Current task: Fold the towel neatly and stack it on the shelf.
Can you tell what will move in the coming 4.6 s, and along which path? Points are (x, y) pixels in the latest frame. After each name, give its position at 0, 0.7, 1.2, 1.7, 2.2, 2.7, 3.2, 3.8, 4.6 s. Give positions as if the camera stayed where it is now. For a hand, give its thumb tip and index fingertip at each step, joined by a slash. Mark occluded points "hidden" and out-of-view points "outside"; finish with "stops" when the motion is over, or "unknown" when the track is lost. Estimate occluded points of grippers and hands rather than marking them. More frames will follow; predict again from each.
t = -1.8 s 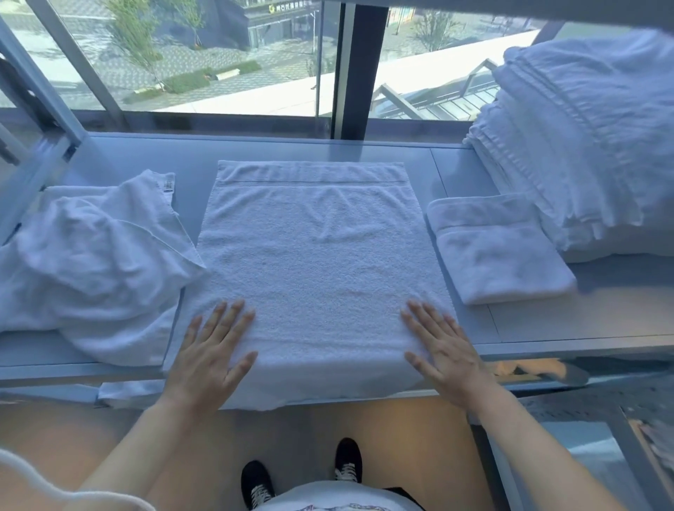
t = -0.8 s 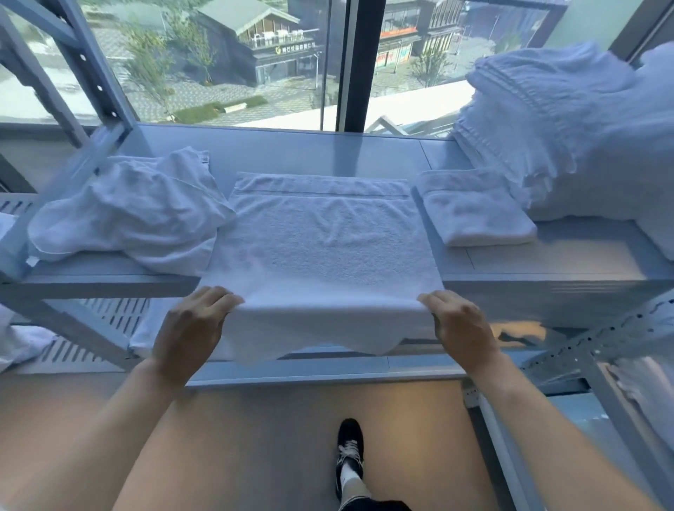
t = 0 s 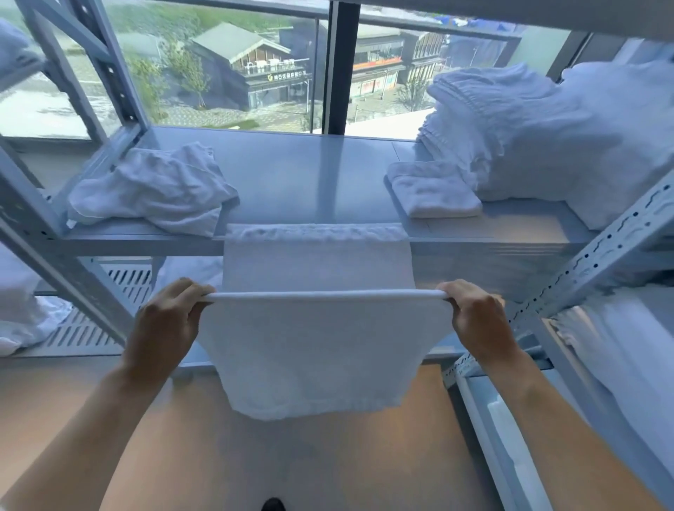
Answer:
white terry towel: (321, 316) (383, 382) (342, 289) (325, 226) (326, 221) (322, 223) (319, 214) (314, 213) (316, 201)
left hand: (203, 300)/(207, 294) (254, 323)/(254, 316) (239, 251)/(240, 248) (224, 203)/(236, 193) (245, 185)/(256, 175) (246, 185)/(253, 175) (301, 208)/(294, 199) (299, 203)/(291, 188) (299, 178)/(294, 166)
right hand: (452, 301)/(440, 293) (506, 311)/(495, 303) (456, 258)/(443, 251) (427, 208)/(416, 202) (402, 187)/(394, 181) (384, 182)/(376, 169) (339, 210)/(342, 194) (356, 184)/(362, 173) (347, 187)/(350, 173)

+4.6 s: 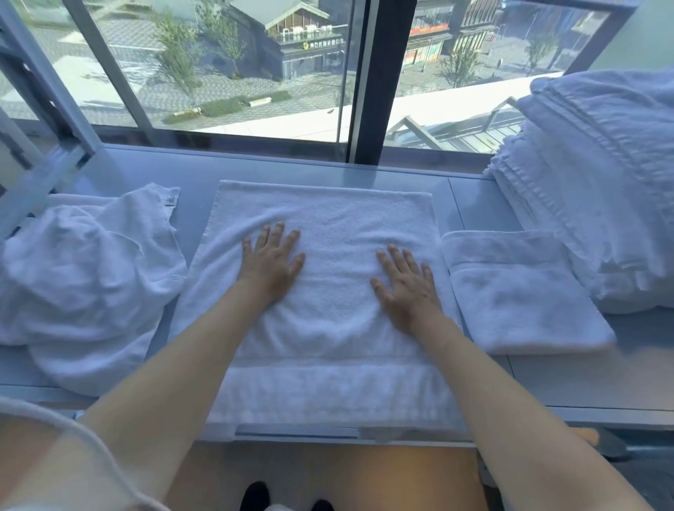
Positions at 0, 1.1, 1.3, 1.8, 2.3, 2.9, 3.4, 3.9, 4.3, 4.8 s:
white terry towel: (324, 295) (327, 280) (325, 292) (324, 305) (321, 333) (315, 344) (315, 340) (315, 340) (313, 341) (321, 344)
small folded white towel: (523, 292) (523, 292) (523, 292) (523, 292) (523, 292) (547, 330) (540, 299) (534, 295) stops
left hand: (300, 256)/(294, 231) (299, 334)/(296, 298) (296, 356)/(294, 317) (280, 289)/(273, 259) (253, 367)/(247, 322) (290, 361)/(287, 318) (286, 360)/(282, 317) (286, 359)/(282, 316) (288, 359)/(284, 316) (272, 374)/(271, 329)
right hand: (376, 279)/(383, 250) (363, 327)/(359, 293) (362, 347)/(359, 309) (371, 283)/(376, 255) (402, 361)/(408, 320) (430, 337)/(436, 300) (449, 283)/(473, 259) (451, 303)/(470, 278) (423, 283)/(443, 260) (389, 356)/(384, 318)

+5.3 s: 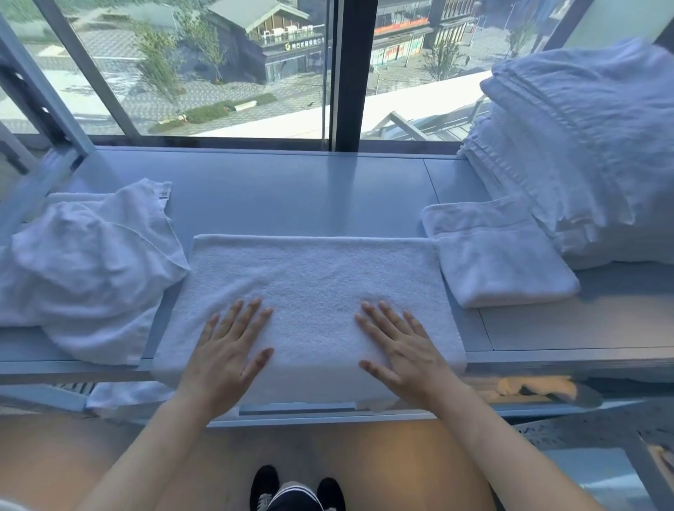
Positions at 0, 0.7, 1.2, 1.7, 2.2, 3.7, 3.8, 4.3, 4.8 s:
white terry towel: (313, 314) (317, 325) (279, 414) outside (309, 360) (299, 295) (296, 299) (319, 297) (323, 314)
left hand: (270, 346)/(266, 306) (255, 372)/(269, 344) (136, 475)/(168, 448) outside/(64, 499) (142, 346)/(175, 310) (268, 302)/(253, 271) (269, 314)/(249, 283) (303, 300)/(302, 267) (307, 339)/(300, 307)
right hand: (361, 357)/(362, 311) (399, 366)/(375, 338) (433, 442)/(398, 419) (472, 473)/(453, 458) (461, 323)/(450, 322) (319, 294)/(343, 262) (322, 297)/(337, 262) (341, 289)/(330, 256) (348, 326)/(339, 293)

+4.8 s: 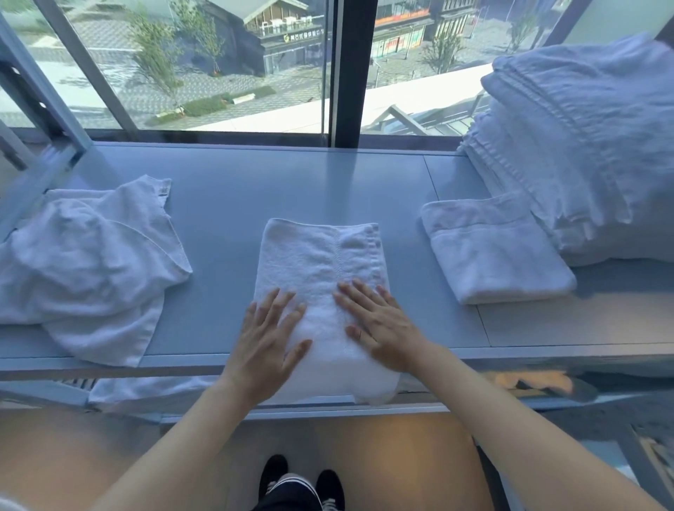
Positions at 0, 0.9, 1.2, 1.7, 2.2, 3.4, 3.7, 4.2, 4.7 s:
white terry towel: (323, 311) (308, 340) (218, 439) outside (319, 390) (316, 286) (315, 284) (298, 286) (322, 272)
left hand: (307, 336)/(300, 304) (264, 389)/(279, 369) (161, 508)/(172, 472) outside (247, 364)/(265, 337) (277, 340)/(285, 321) (240, 324)/(268, 304) (233, 338)/(255, 307) (301, 327)/(313, 296)
right hand: (347, 323)/(338, 290) (344, 386)/(339, 350) (286, 475)/(264, 440) outside/(257, 496) (375, 360)/(363, 337) (344, 302)/(337, 284) (346, 341)/(339, 302) (375, 339)/(345, 295) (423, 303)/(398, 262)

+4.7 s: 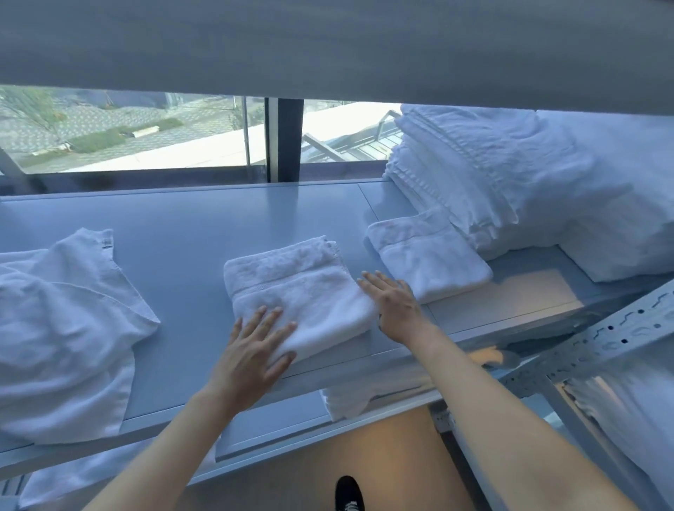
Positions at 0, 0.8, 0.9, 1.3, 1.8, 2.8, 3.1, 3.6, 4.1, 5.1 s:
white terry towel: (298, 298) (283, 296) (272, 302) (244, 330) (238, 334) (338, 290) (335, 305) (372, 275) (414, 263) (432, 259)
small folded white towel: (428, 255) (408, 261) (400, 266) (365, 292) (363, 295) (363, 295) hidden hidden hidden hidden
crumpled white towel: (63, 332) (63, 332) (63, 332) (63, 332) (63, 332) (63, 332) (63, 332) (63, 332) (63, 332) (76, 344)
left hand: (292, 351)/(293, 321) (292, 341)/(292, 312) (277, 353)/(277, 322) (218, 409)/(223, 369) (189, 364)/(161, 337) (336, 283)/(325, 252) (340, 305)/(324, 285) (379, 278)/(362, 257) (378, 275)/(364, 251) (40, 379)/(13, 337)
right hand: (387, 309)/(361, 278) (381, 278)/(385, 256) (370, 285)/(375, 262) (334, 314)/(339, 287) (256, 331)/(291, 296) (390, 260)/(403, 227) (390, 279)/(392, 247) (404, 268)/(396, 248) (410, 257)/(403, 239) (44, 342)/(45, 294)

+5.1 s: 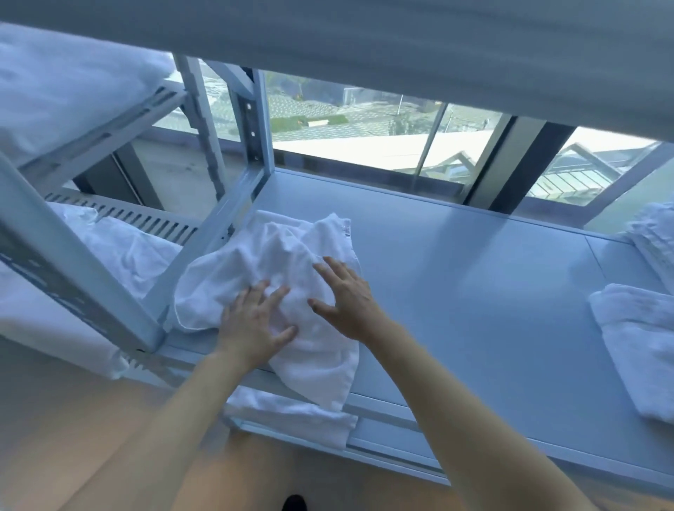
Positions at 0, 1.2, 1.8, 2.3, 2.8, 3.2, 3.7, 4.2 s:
crumpled white towel: (282, 295) (414, 337) (437, 351) (439, 366) (432, 391) (410, 387) (405, 394) (404, 413)
left hand: (297, 327)/(287, 286) (479, 344)/(461, 302) (519, 345)/(512, 343) (449, 353)/(445, 351) (462, 361)/(450, 323) (413, 307)/(411, 306) (446, 343)/(439, 328) (398, 325)/(391, 328)
right hand: (311, 300)/(317, 261) (513, 362)/(523, 321) (588, 366)/(558, 341) (514, 363)/(510, 333) (502, 349)/(509, 339) (595, 345)/(591, 344) (512, 363)/(515, 357) (619, 420)/(624, 416)

